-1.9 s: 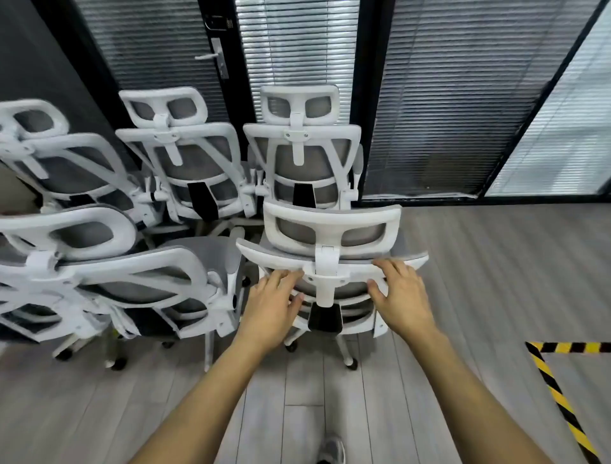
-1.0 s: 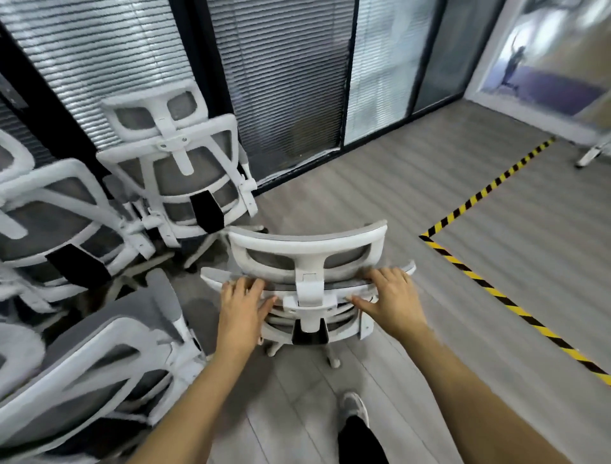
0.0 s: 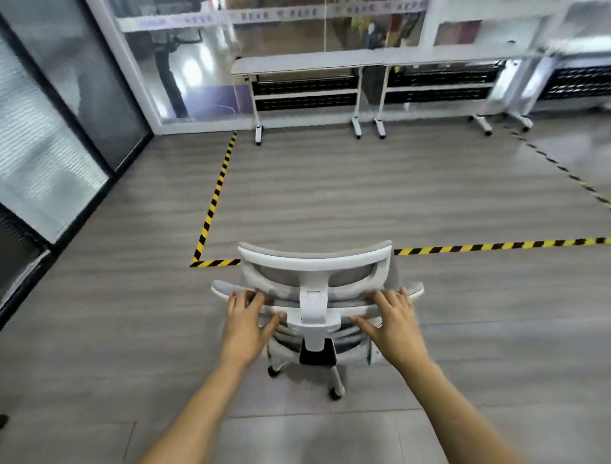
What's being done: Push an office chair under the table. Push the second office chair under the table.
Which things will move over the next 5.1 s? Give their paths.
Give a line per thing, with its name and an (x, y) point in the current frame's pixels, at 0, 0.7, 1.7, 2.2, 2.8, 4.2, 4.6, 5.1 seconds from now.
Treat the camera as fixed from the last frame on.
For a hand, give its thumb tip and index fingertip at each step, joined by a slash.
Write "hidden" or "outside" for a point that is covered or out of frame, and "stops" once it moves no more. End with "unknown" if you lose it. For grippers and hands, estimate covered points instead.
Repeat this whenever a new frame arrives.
white office chair with grey mesh: (316, 314) (474, 171) (555, 82) (552, 58) (552, 39) (594, 11) hidden hidden
left hand: (288, 308)/(275, 300) (446, 170)/(438, 165) (533, 86)/(526, 84) (538, 58)/(531, 57) (535, 42)/(535, 38) (555, 28)/(548, 25) (567, 43)/(559, 40) (588, 82)/(581, 81)
right hand: (359, 310)/(373, 301) (502, 186)/(510, 185) (575, 90)/(577, 90) (570, 64)/(573, 63) (567, 44)/(570, 44) (555, 27)/(549, 22) (557, 40)/(549, 35) (565, 80)/(559, 76)

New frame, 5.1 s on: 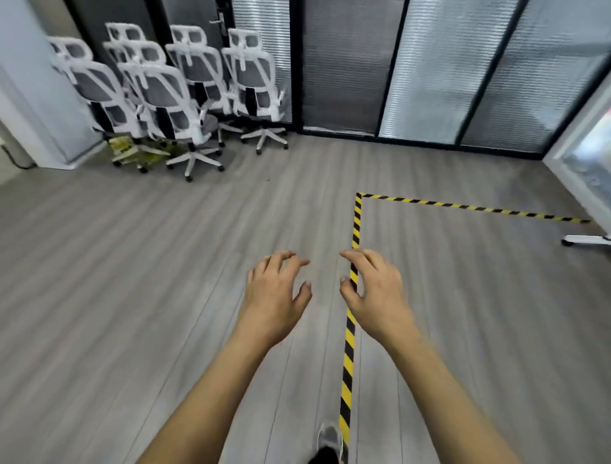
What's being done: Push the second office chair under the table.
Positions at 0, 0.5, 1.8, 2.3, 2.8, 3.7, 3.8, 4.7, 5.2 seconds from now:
white office chair with grey mesh: (170, 108) (170, 108) (170, 108) (170, 108) (165, 105) (169, 111) (173, 113) (215, 140) (268, 168)
left hand: (308, 280)/(306, 258) (214, 155)/(211, 147) (124, 66)/(124, 63) (122, 53)/(123, 52) (129, 60)/(131, 57) (135, 70)/(138, 71) (139, 71)/(143, 74) (197, 99)/(204, 101) (264, 131)/(270, 131)
right hand: (344, 277)/(343, 252) (231, 155)/(227, 143) (142, 64)/(140, 59) (141, 52)/(141, 49) (150, 63)/(158, 66) (140, 77)/(148, 78) (142, 80)/(148, 81) (186, 113)/(191, 120) (240, 144)/(246, 156)

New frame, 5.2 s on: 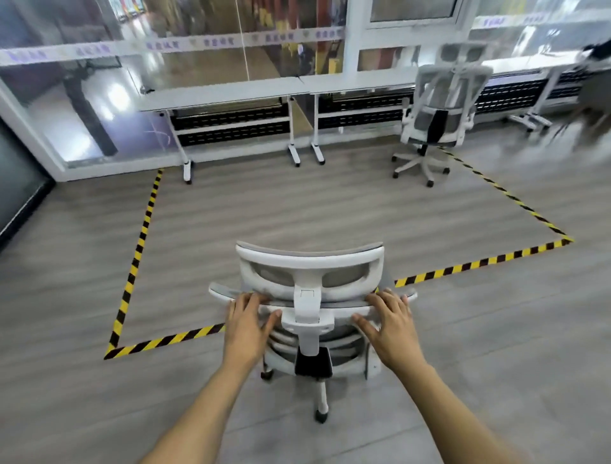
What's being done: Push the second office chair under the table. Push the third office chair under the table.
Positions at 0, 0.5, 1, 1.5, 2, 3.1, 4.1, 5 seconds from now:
white office chair with grey mesh: (310, 320) (356, 198) (359, 134) (361, 100) (359, 80) (379, 55) hidden hidden
left hand: (279, 310)/(269, 304) (336, 182)/(334, 176) (342, 124)/(340, 121) (345, 94)/(344, 91) (345, 78)/(345, 76) (359, 70)/(354, 72) (351, 152)/(340, 156) outside
right hand: (357, 316)/(366, 302) (390, 178)/(394, 177) (382, 122)/(388, 122) (378, 93)/(382, 92) (375, 76)/(378, 76) (365, 67)/(361, 64) (334, 146)/(321, 149) outside

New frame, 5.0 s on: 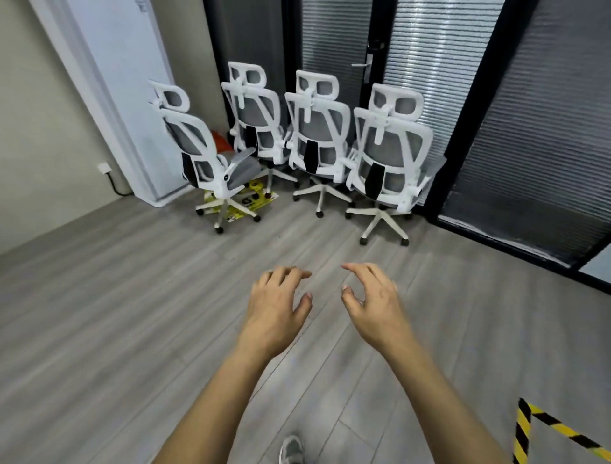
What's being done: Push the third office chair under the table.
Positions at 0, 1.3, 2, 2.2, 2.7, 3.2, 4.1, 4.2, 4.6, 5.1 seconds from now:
white office chair with grey mesh: (203, 155) (203, 155) (193, 147) (197, 149) (194, 153) (199, 169) (245, 224) (257, 237) (314, 291) (484, 452)
left hand: (310, 291)/(311, 272) (161, 111)/(162, 112) (154, 97)/(154, 95) (157, 97)/(157, 101) (150, 108)/(153, 108) (159, 118)/(166, 120) (225, 174)/(235, 173) (239, 185)/(250, 182) (308, 234)/(323, 235) (503, 389)/(523, 387)
right hand: (345, 285)/(342, 264) (183, 106)/(180, 103) (179, 106)/(182, 107) (174, 108)/(182, 112) (163, 115)/(175, 119) (160, 135)/(168, 139) (200, 200)/(203, 211) (212, 215)/(215, 226) (271, 271)/(276, 296) outside

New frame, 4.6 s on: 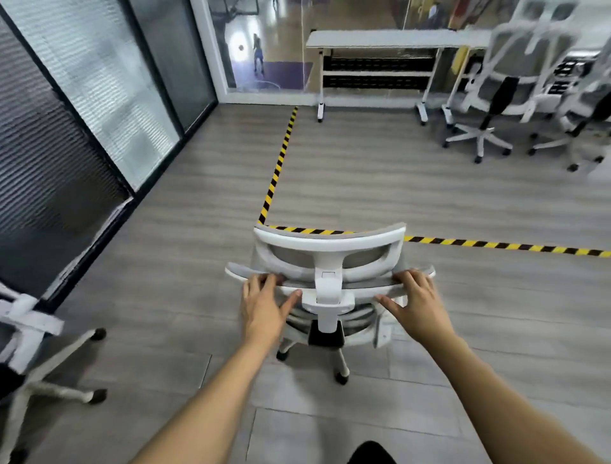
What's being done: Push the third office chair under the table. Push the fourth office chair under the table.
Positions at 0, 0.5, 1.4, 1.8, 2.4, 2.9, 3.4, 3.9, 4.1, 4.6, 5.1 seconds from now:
white office chair with grey mesh: (328, 295) (363, 192) (388, 109) (385, 91) (396, 78) (398, 74) (405, 72) stops
left hand: (298, 290)/(282, 282) (354, 153)/(344, 150) (384, 65)/(376, 64) (386, 45)/(381, 44) (390, 34)/(390, 25) (400, 29)/(399, 23) (393, 20)/(390, 19) (371, 35)/(363, 38) (363, 57)/(356, 55) (302, 99)/(291, 97) (191, 154)/(177, 156)
right hand: (378, 297)/(393, 282) (405, 160)/(416, 157) (418, 66)/(425, 65) (417, 45)/(421, 45) (423, 35)/(426, 31) (427, 27)/(429, 25) (399, 19)/(395, 16) (365, 34)/(358, 34) (355, 48)/(347, 48) (292, 94)/(279, 91) (179, 149)/(161, 148)

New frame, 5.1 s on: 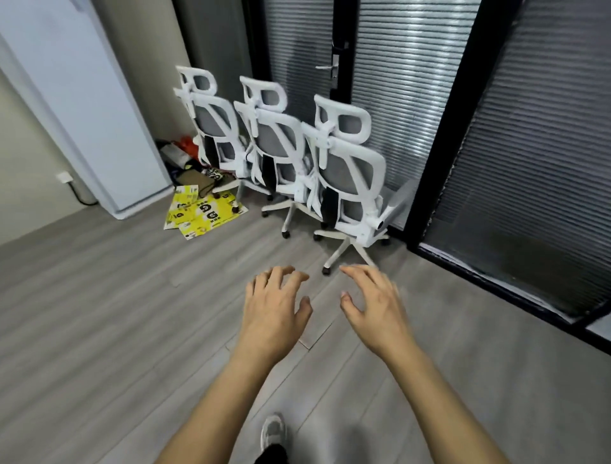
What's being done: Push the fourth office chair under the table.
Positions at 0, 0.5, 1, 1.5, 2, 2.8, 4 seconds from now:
white office chair with grey mesh: (348, 182) (348, 182) (343, 179) (350, 193) (341, 208) (326, 315) outside
left hand: (300, 287)/(301, 269) (285, 163)/(287, 157) (302, 127)/(305, 126) (308, 131)/(311, 130) (301, 138)/(306, 134) (301, 213)/(313, 213) unknown
right hand: (340, 283)/(339, 260) (325, 168)/(327, 158) (338, 135)/(344, 130) (332, 140)/(345, 143) (307, 146)/(318, 157) (260, 239)/(259, 256) unknown

